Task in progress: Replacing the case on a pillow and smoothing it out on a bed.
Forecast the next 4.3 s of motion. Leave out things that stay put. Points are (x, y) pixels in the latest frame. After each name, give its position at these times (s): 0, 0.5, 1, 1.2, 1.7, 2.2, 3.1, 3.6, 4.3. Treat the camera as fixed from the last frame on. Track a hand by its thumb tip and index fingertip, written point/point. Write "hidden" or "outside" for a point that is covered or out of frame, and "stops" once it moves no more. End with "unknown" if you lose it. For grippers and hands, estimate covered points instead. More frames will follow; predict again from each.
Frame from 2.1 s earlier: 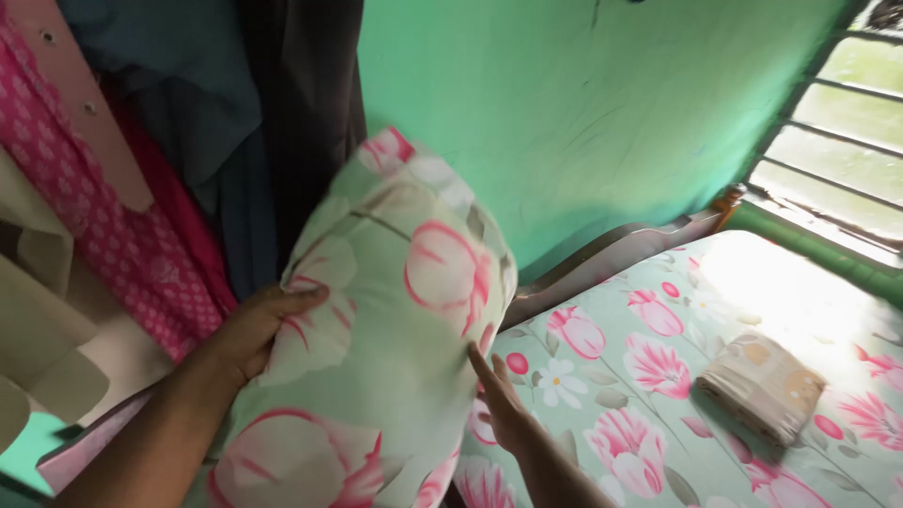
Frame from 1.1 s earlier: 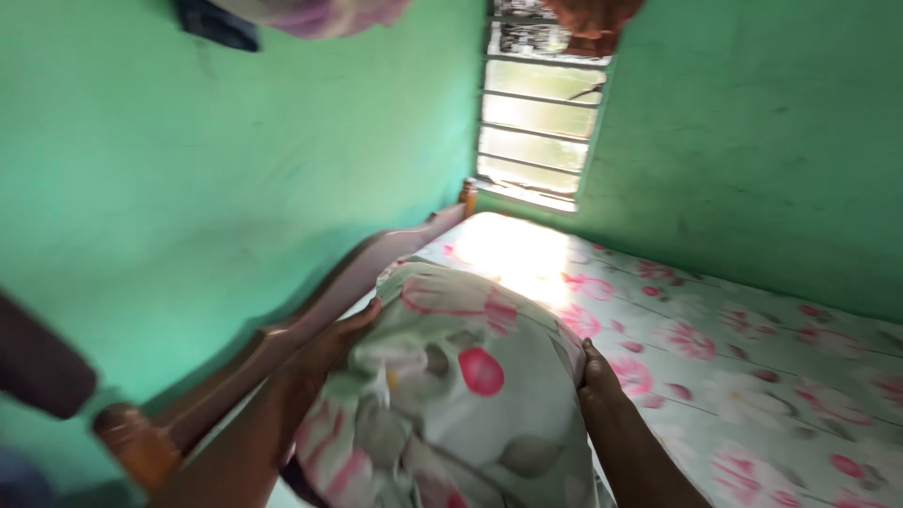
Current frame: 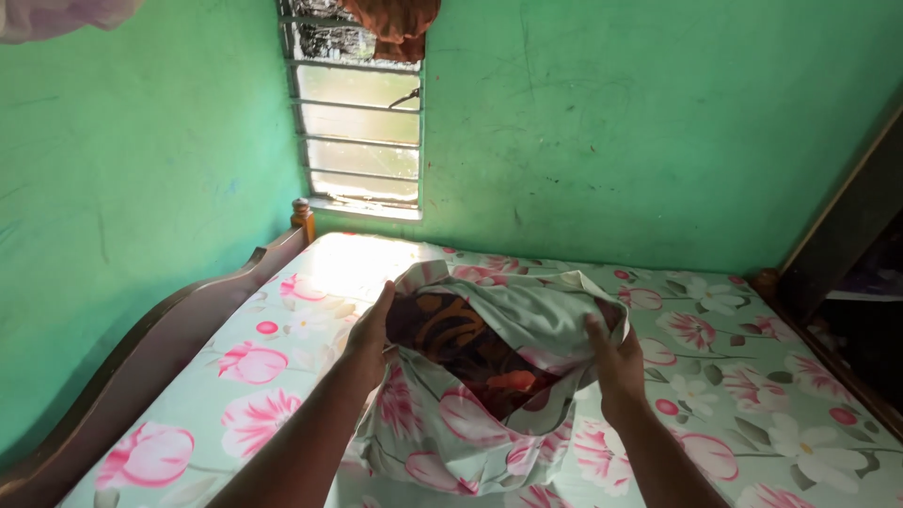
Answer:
pillow in green floral pillowcase: (487, 378) (510, 358) (491, 314) (526, 341) (542, 392) (539, 387) (540, 384) (545, 376) (544, 390)
left hand: (389, 287)/(403, 300) (436, 274)/(434, 277) (585, 279)/(594, 267) (614, 367)/(625, 366) (536, 417)/(539, 410) (517, 421)/(515, 402) (556, 499)/(550, 483) (566, 427)/(559, 418) (495, 387)/(491, 384)
right hand: (594, 321)/(597, 306) (619, 319)/(617, 329) (566, 428)/(562, 431) (518, 481)/(523, 497) (556, 464)/(567, 456) (580, 464)/(594, 450) (594, 433)/(592, 432) (572, 404)/(575, 408) (608, 437)/(602, 411)

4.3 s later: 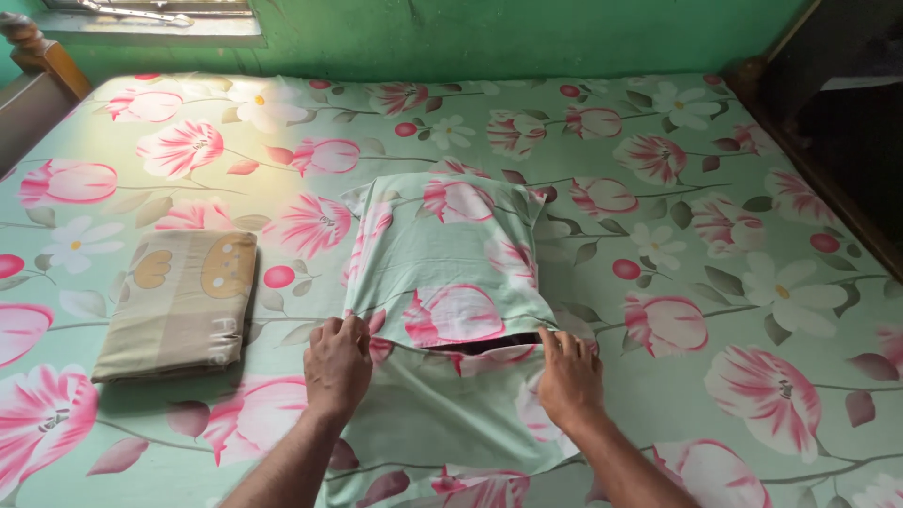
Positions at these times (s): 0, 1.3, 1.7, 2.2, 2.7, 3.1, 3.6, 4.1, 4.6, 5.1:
pillow in green floral pillowcase: (449, 322) (446, 330) (450, 327) (442, 329) (439, 335) (446, 351) stops
left hand: (367, 336)/(362, 329) (324, 373)/(309, 371) (321, 357)/(319, 368) (298, 387)/(296, 420) (290, 448)/(271, 449) (389, 379)/(390, 353) (408, 353)/(411, 346) (418, 358)/(420, 351) (385, 403)/(365, 367) (294, 420)/(268, 421)
right hand: (548, 373)/(540, 333) (574, 374)/(583, 366) (560, 388)/(559, 385) (574, 368)/(587, 380) (591, 412)/(615, 402) (481, 402)/(480, 386) (452, 379)/(461, 360) (477, 343)/(501, 319) (506, 380)/(531, 352) (581, 406)/(605, 395)

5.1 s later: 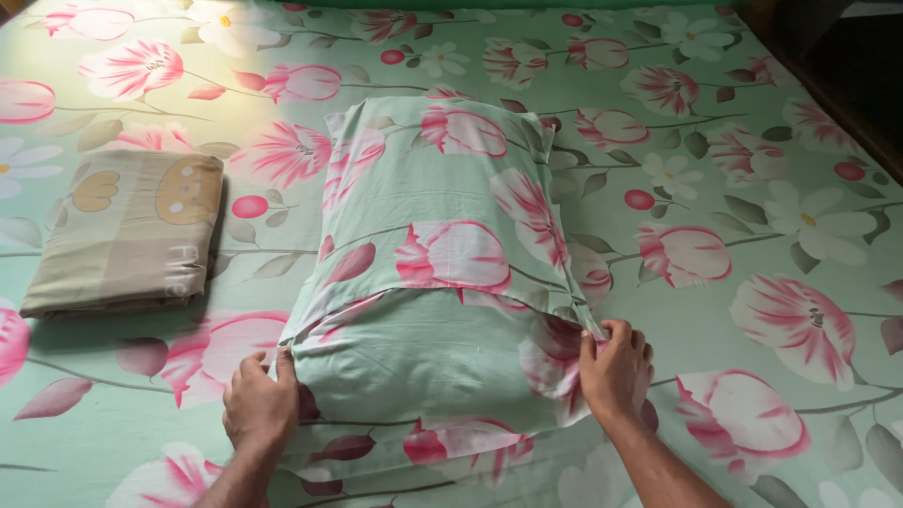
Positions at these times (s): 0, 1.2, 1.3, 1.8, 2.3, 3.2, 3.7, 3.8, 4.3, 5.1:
pillow in green floral pillowcase: (440, 275) (438, 278) (438, 276) (454, 278) (456, 273) (455, 296) (449, 282) (454, 283) (449, 251) (464, 232)
left hand: (285, 351)/(257, 355) (518, 367)/(516, 314) (533, 372)/(529, 314) (541, 334)/(539, 311) (555, 344)/(548, 318) (508, 466)/(516, 457) (509, 381)/(492, 312) (513, 361)/(495, 306) (510, 277)/(522, 275) (547, 305)/(559, 300)
right hand: (584, 335)/(608, 324) (554, 371)/(594, 344) (575, 374)/(637, 350) (588, 413)/(576, 396) (599, 427)/(603, 434) (565, 443)/(531, 459) (527, 441)/(527, 469) (533, 438)/(530, 461) (560, 381)/(547, 375) (585, 369)/(583, 393)

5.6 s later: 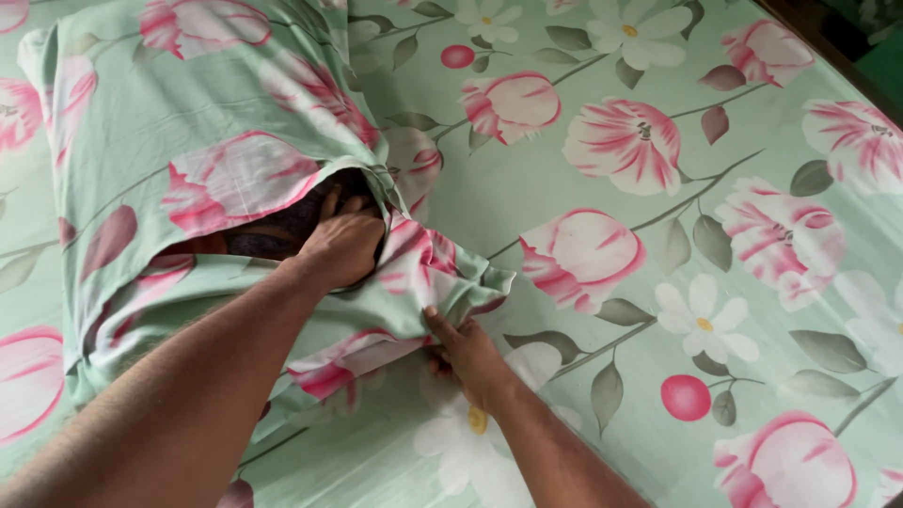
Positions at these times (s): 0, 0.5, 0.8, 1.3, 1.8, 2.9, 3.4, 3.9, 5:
pillow in green floral pillowcase: (233, 198) (261, 213) (264, 220) (251, 255) (225, 282) (229, 281) (238, 264) (217, 263) (219, 277)
left hand: (363, 252)/(369, 246) (386, 220)/(397, 199) (369, 220)/(349, 230) (321, 473)/(299, 428) outside/(235, 499) (69, 433)/(101, 427) (128, 361)/(147, 359) (91, 367)/(110, 364) (100, 414)/(106, 416)
right hand: (429, 309)/(433, 340) (451, 341)/(453, 360) (510, 309)/(514, 342) (383, 410)/(383, 370) (356, 434)/(352, 418) (221, 289)/(246, 289) (159, 361)/(142, 316) (75, 379)/(107, 348) (147, 359)/(180, 314)

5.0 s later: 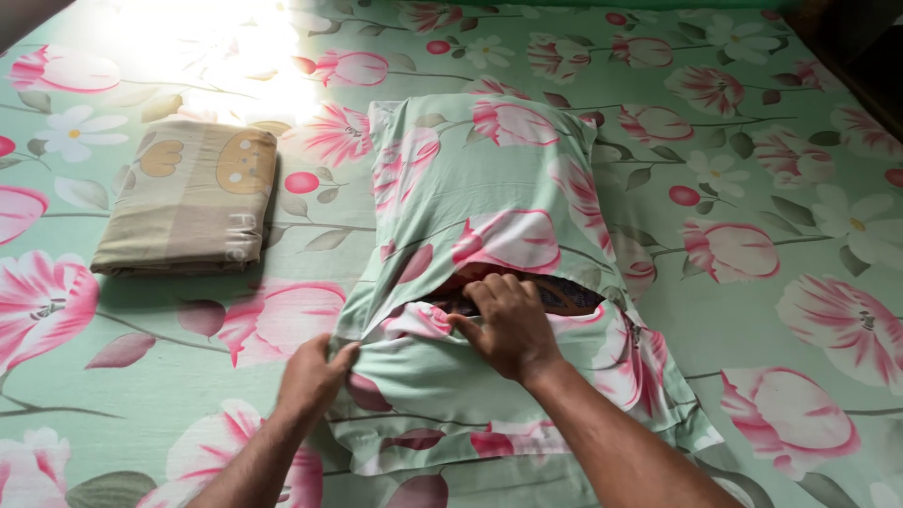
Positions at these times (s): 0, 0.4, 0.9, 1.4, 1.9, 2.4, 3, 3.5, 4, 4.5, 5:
left hand: (357, 346)/(351, 349) (443, 297)/(446, 276) (471, 267)/(467, 264) (463, 280)/(459, 271) (418, 298)/(398, 275) (361, 336)/(339, 318) (495, 307)/(509, 273) (531, 320)/(540, 309) (511, 333)/(519, 323) (540, 325)/(539, 314) (487, 327)/(485, 298)
right hand: (448, 319)/(470, 295) (530, 284)/(543, 286) (530, 295)/(525, 291) (534, 275)/(558, 253) (656, 318)/(655, 307) (636, 347)/(659, 331) (529, 332)/(550, 297) (606, 286)/(609, 284) (664, 319)/(670, 319) (668, 329)/(674, 321) (631, 374)/(651, 363)

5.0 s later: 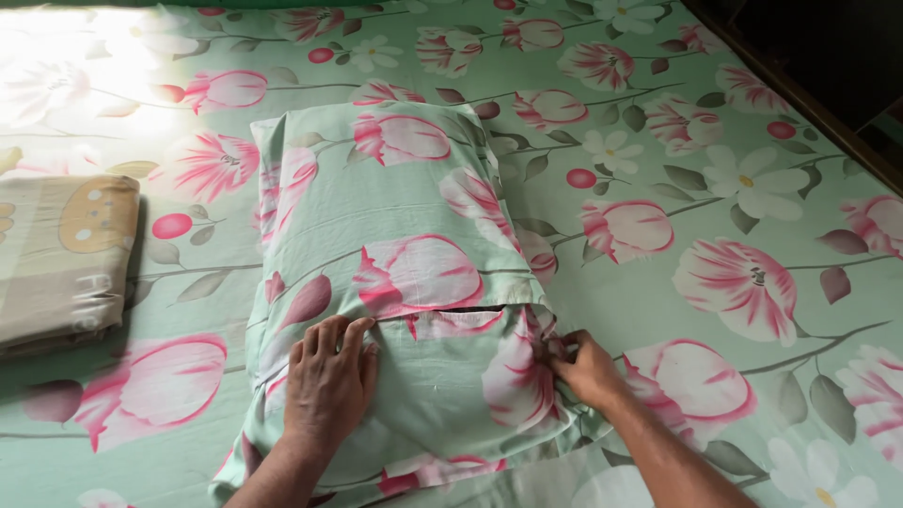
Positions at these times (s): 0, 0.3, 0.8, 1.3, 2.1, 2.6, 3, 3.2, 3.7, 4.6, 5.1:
pillow in green floral pillowcase: (395, 296) (404, 302) (317, 286) (86, 443) outside outside (118, 449) (153, 427) (200, 396) (206, 408) (264, 423)
left hand: (372, 350)/(365, 319) (372, 354)/(361, 329) (387, 244)/(394, 238) (81, 390)/(130, 385) outside outside outside outside outside outside outside
right hand: (548, 358)/(568, 342) (575, 334)/(569, 331) (365, 323)/(347, 298) (254, 252)/(205, 221) (281, 272)/(265, 223) (318, 192)/(317, 178) (411, 218)/(438, 207) (516, 258)/(495, 233) (617, 198)/(591, 175) (619, 221)/(611, 251) (582, 266)/(586, 287)

